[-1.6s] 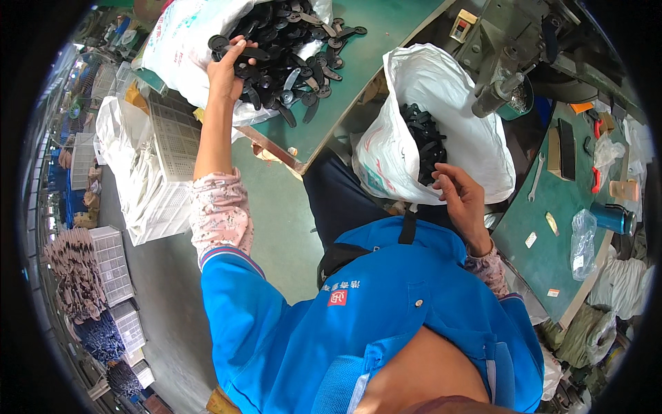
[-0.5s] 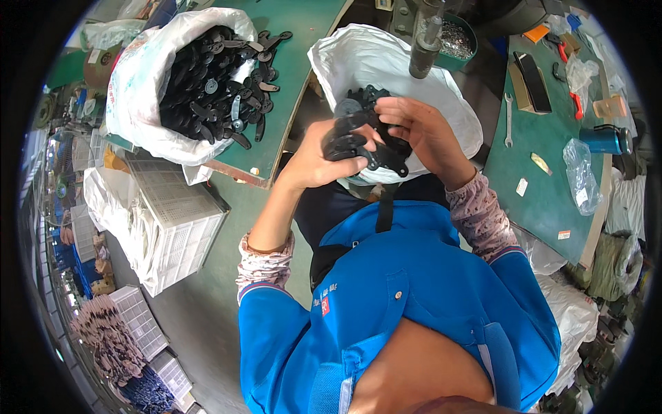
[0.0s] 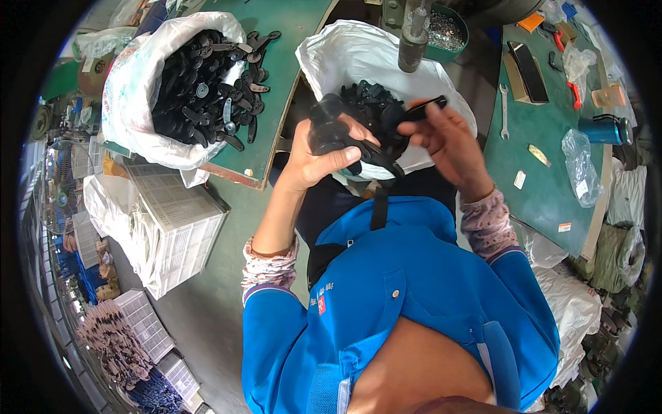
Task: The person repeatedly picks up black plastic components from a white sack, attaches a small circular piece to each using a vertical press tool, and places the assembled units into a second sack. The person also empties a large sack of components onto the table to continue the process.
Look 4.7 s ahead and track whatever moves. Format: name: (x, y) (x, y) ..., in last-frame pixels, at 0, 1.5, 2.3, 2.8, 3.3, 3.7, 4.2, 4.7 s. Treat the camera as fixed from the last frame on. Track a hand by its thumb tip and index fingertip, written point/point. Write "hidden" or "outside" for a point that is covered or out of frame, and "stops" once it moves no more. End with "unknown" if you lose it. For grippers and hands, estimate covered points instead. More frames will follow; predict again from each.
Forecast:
handful of black plastic parts: (346, 137) (396, 125) (379, 102) (370, 105) (395, 112) (388, 107) (391, 126) (388, 116)
black plastic hinge piece: (420, 111) (424, 38) (388, 3) hidden hidden hidden hidden hidden
black plastic hinge piece: hidden hidden (410, 117) (439, 92) (424, 47) (404, 16) (388, 0) hidden
black plastic hinge piece: hidden hidden hidden hidden hidden hidden (436, 78) (411, 104)
left hand: (358, 157)/(357, 136) (410, 134)/(409, 110) (397, 111)/(380, 63) (383, 114)/(372, 69) (413, 120)/(407, 87) (405, 116)/(394, 81) (407, 124)/(398, 81) (416, 122)/(412, 99)
right hand: (433, 107)/(409, 106) (450, 34)/(437, 16) (426, 120)/(405, 108) (457, 97)/(433, 85) (452, 46)/(442, 34) outside (438, 71)/(421, 82) (423, 102)/(411, 88)

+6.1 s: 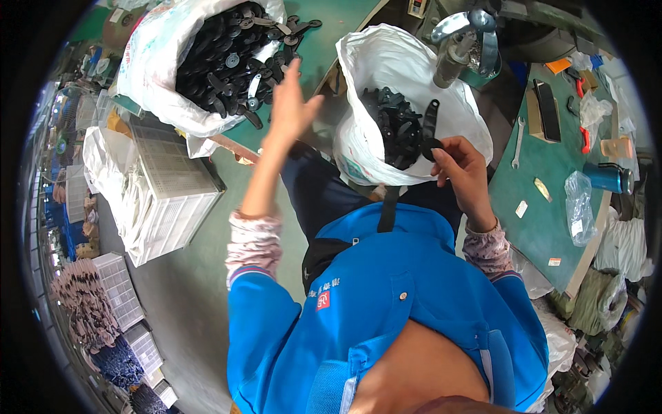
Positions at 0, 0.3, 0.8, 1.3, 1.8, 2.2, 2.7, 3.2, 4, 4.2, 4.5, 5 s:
handful of black plastic parts: hidden hidden hidden hidden (215, 76) (357, 72) (411, 84) (411, 100) (411, 138) (407, 125) (407, 123) (420, 143)
black plastic hinge piece: (430, 130) (431, 141) (437, 145) (428, 142) (432, 155) (409, 84) (488, 62) (459, 41) (445, 25) hidden hidden hidden
black plastic hinge piece: hidden hidden hidden hidden hidden hidden hidden hidden (437, 117) (471, 61) (445, 26) (461, 45)
left hand: (323, 99)/(301, 60) (277, 113)/(293, 53) (267, 86)/(289, 63) (258, 71)/(265, 57) (215, 68)/(207, 64) (344, 66)/(339, 50) (404, 77)/(403, 68) (414, 101)/(413, 91) (403, 90)/(422, 109) (393, 89)/(410, 101) (397, 88)/(412, 97) (425, 113)/(435, 112)
right hand: (436, 152)/(436, 146) (438, 164)/(437, 160) (441, 169)/(439, 165) (431, 166)/(432, 162) (430, 158)/(429, 149) (415, 92)/(399, 56) (501, 46)/(490, 34) (471, 67)/(463, 61) (460, 132)/(458, 105) (503, 53)/(495, 33) (485, 13)/(472, 16) (444, 133)/(435, 106)

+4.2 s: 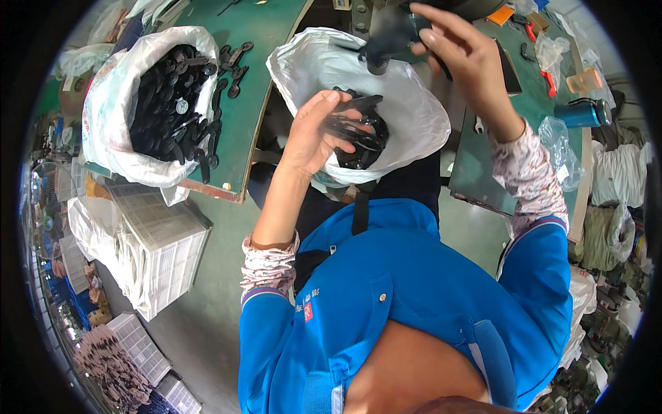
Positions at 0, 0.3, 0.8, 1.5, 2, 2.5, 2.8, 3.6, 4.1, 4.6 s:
handful of black plastic parts: (352, 122) (351, 120) (367, 137) (366, 108) (354, 94) (367, 102) (342, 88) hidden hidden hidden
black plastic hinge piece: (393, 39) (360, 11) (383, 26) hidden hidden hidden hidden hidden hidden hidden
black plastic hinge piece: hidden hidden hidden (387, 54) (363, 10) (402, 26) (402, 26) hidden hidden hidden
black plastic hinge piece: hidden hidden hidden hidden hidden (398, 122) (406, 115) (403, 14) (401, 16) hidden
left hand: (327, 91)/(349, 97) (330, 90)/(350, 93) (364, 106)/(376, 101) (356, 105)/(349, 79) (335, 90)/(338, 81) (365, 103)/(369, 93) (342, 110)/(334, 98) (359, 125)/(364, 113) (226, 151)/(201, 143) (228, 155)/(194, 143)
right hand: (425, 20)/(413, 2) outside (390, 120)/(375, 95) (419, 58)/(405, 38) outside/(388, 2) (397, 95)/(372, 104) (408, 98)/(392, 98) outside (421, 24)/(408, 20) (389, 102)/(382, 71)

